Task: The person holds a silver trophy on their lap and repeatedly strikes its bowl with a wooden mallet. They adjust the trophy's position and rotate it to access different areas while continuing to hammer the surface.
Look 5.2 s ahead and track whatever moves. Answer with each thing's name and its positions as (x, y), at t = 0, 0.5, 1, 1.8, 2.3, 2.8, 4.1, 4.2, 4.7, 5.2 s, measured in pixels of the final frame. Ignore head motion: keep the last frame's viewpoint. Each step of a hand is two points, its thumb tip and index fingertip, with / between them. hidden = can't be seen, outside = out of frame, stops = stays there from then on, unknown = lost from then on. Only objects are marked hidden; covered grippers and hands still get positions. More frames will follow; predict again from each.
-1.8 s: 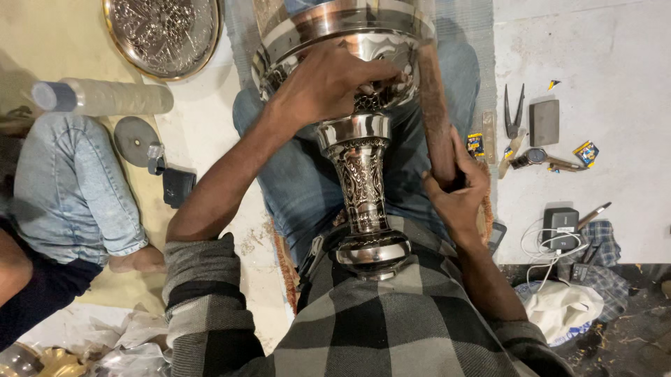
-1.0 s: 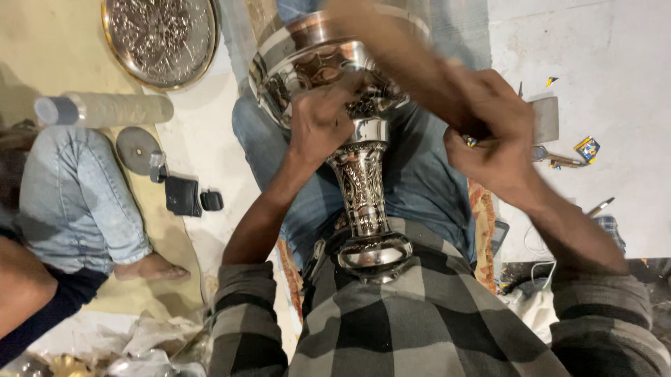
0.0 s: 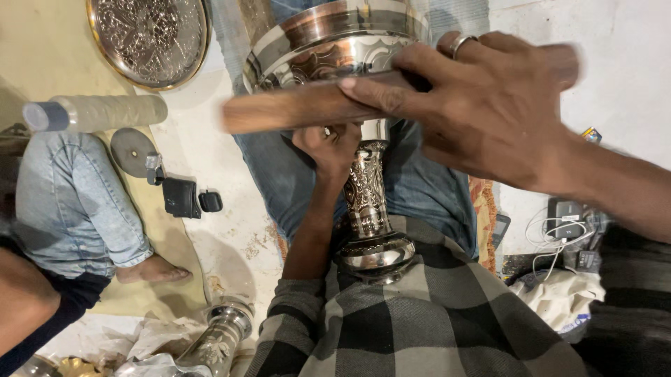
engraved silver trophy: (365, 131) (357, 126) (351, 130) (352, 127) (350, 127) (350, 128) (358, 128) stops
wooden mallet stick: (393, 92) (409, 51) (434, 111) (466, 105) (454, 111) (452, 129) (431, 29) (424, 28) (402, 10) outside
small metal chisel: (350, 86) (349, 90) (369, 88) (373, 84) (379, 87) (342, 47) (328, 55) (329, 57) (336, 71) (371, 51)
left hand: (346, 116)/(337, 111) (332, 102)/(345, 81) (343, 99)/(379, 82) (344, 93)/(384, 63) (350, 91)/(388, 77) (345, 60)/(349, 18) (333, 72)/(316, 33) (328, 72)/(311, 36) (323, 75)/(321, 50) (350, 58)/(377, 32)
right hand: (422, 133)/(357, 94) (461, 97)/(437, 45) (452, 167)/(464, 115) (466, 171)/(495, 117) (461, 177)/(482, 124) (442, 181)/(468, 141) (457, 97)/(464, 35) (461, 89)/(457, 26) (465, 30)/outside (474, 54)/outside

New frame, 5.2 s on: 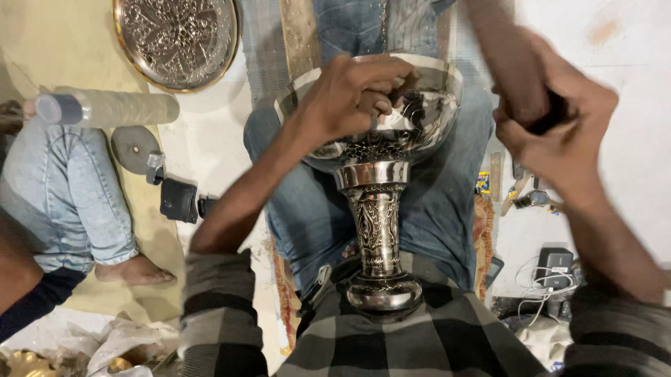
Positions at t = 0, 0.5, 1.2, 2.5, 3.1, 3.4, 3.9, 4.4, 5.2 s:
wooden mallet stick: (514, 65) (495, 143) (508, 79) (433, 52) (420, 44) (445, 72) (457, 67) (453, 121) (485, 144)
small metal chisel: (399, 90) (421, 109) (395, 86) (361, 93) (366, 93) (372, 104) (383, 102) (381, 114) (402, 118)
left hand: (377, 93)/(408, 74) (392, 106)/(441, 102) (365, 98)/(407, 69) (347, 111)/(359, 85) (348, 115)/(368, 87) (354, 117)/(375, 99) (352, 128)/(379, 88) (357, 111)/(388, 96) (372, 113)/(416, 106)
right hand: (504, 117)/(519, 39) (460, 200)/(499, 161) (528, 136)/(532, 69) (448, 77)/(396, 7) (462, 79)/(415, 7) (482, 94)/(433, 29) (491, 116)/(478, 47) (502, 171)/(506, 114) (487, 193)/(514, 138)

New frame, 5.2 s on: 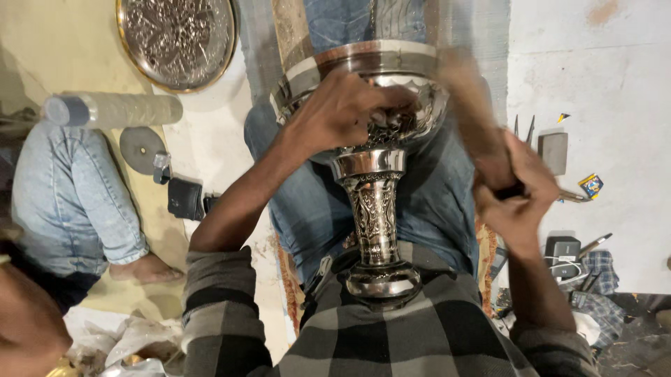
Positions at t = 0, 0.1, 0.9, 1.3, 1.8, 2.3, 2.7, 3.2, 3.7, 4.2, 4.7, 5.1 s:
wooden mallet stick: (482, 131) (451, 136) (462, 137) (513, 74) (441, 67) (441, 52) (415, 64) (454, 72) (457, 62) (426, 72) (475, 97) (493, 125)
small metal chisel: (398, 109) (397, 115) (386, 80) (395, 80) (383, 87) (378, 88) (367, 98) (365, 107) (367, 96) (373, 106) (395, 110) (398, 115)
left hand: (369, 106)/(412, 96) (361, 115)/(402, 108) (361, 93)/(389, 57) (369, 88)/(402, 62) (355, 105)/(387, 67) (355, 121)/(374, 75) (348, 113)/(360, 92) (358, 118)/(358, 97) (350, 115)/(358, 82) (352, 119)/(374, 88) (364, 121)/(397, 97) (366, 114)/(410, 102)
right hand: (487, 181)/(510, 123) (474, 190)/(495, 140) (449, 188)/(474, 146) (492, 150)/(509, 96) (494, 119)/(476, 51) (484, 114)/(449, 43) (484, 105)/(431, 50) (468, 99)/(397, 47) (471, 108)/(459, 27) (476, 106)/(441, 50) (474, 147)/(493, 89) (467, 196)/(489, 146)

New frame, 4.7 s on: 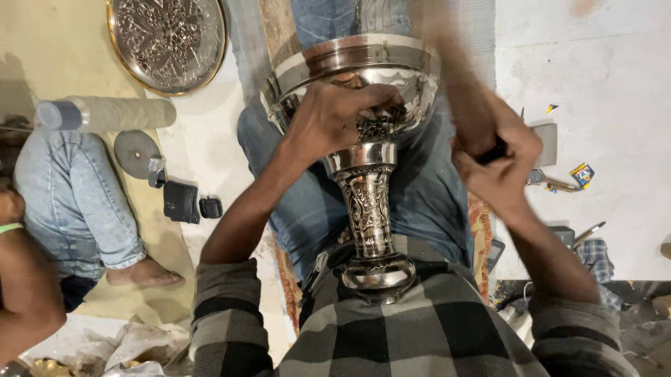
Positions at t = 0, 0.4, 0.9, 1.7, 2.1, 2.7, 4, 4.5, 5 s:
engraved silver trophy: (361, 146) (361, 145) (363, 146) (368, 144) (375, 143) (371, 140) (365, 142) (367, 140) (370, 139)
wooden mallet stick: (463, 89) (483, 117) (438, 155) (448, 113) (457, 95) (436, 90) (452, 74) (460, 71) (442, 96)
small metal chisel: (386, 106) (390, 111) (394, 118) (366, 112) (352, 115) (366, 105) (377, 81) (390, 87) (394, 98)
left hand: (356, 117)/(387, 92) (358, 111)/(400, 97) (372, 105)/(420, 107) (359, 103)/(380, 100) (346, 115)/(352, 94) (351, 105)/(375, 87) (347, 90)/(378, 69) (378, 93)/(398, 75) (374, 96)/(407, 94)
right hand: (464, 139)/(480, 80) (460, 188)/(479, 137) (438, 195)/(466, 166) (498, 155)/(488, 100) (478, 109)/(417, 75) (496, 122)/(463, 73) (491, 138)/(479, 69) (482, 141)/(487, 76) (463, 157)/(465, 100)

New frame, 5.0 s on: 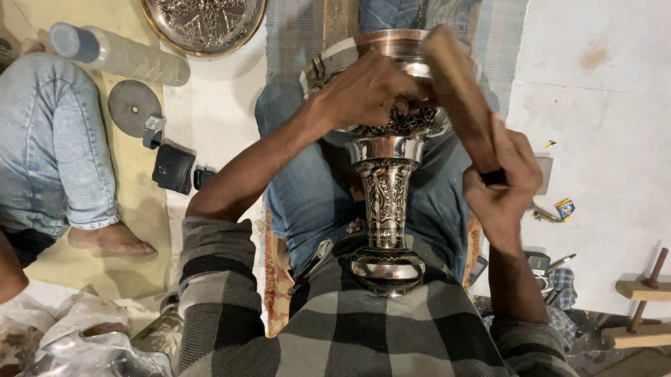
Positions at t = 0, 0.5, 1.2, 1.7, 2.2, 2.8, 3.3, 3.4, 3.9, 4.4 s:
wooden mallet stick: (467, 110) (510, 149) (467, 163) (471, 162) (445, 143) (498, 110) (466, 115) (523, 101) (460, 132) (470, 136)
small metal chisel: (418, 104) (420, 118) (414, 130) (409, 65) (415, 80) (411, 77) (406, 82) (414, 84) (414, 101) (410, 103)
left hand: (398, 99)/(432, 102) (401, 108)/(436, 118) (405, 116)/(425, 131) (403, 85)/(424, 53) (395, 80)/(429, 67) (389, 76)/(425, 63) (393, 84)/(415, 82) (391, 82)/(423, 73) (394, 91)/(422, 102) (381, 89)/(414, 96)
right hand: (473, 171)/(490, 116) (461, 171)/(495, 159) (442, 185)/(468, 170) (431, 187)/(461, 176) (428, 187)/(457, 150) (467, 170)/(506, 124) (481, 177)/(494, 121) (494, 167)/(533, 112) (460, 187)/(485, 142) (463, 185)/(486, 143)

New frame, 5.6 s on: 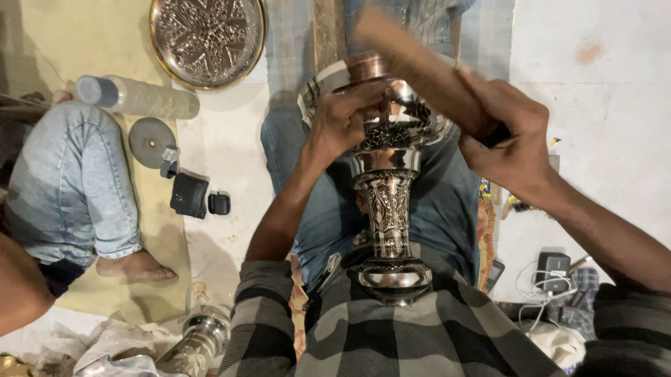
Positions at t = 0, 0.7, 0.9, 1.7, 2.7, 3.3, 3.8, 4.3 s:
wooden mallet stick: (440, 84) (447, 96) (447, 95) (441, 111) (464, 140) (512, 131) (479, 167) (480, 151)
small metal chisel: (380, 103) (384, 110) (381, 114) hidden (423, 96) (427, 118) (432, 132) (425, 134)
left hand: (355, 107)/(387, 85) (361, 107)/(383, 98) (360, 112)/(383, 100) (364, 117)/(389, 107) (386, 88)/(429, 82) (418, 111)/(440, 113) (418, 117)/(445, 120) (410, 125)/(442, 124)
right hand: (476, 131)/(466, 66) (489, 125)/(455, 76) (487, 128)/(450, 77) (476, 150)/(454, 94) (434, 192)/(449, 185) (465, 173)/(486, 163) (445, 183)/(471, 160) (440, 185)/(454, 181)

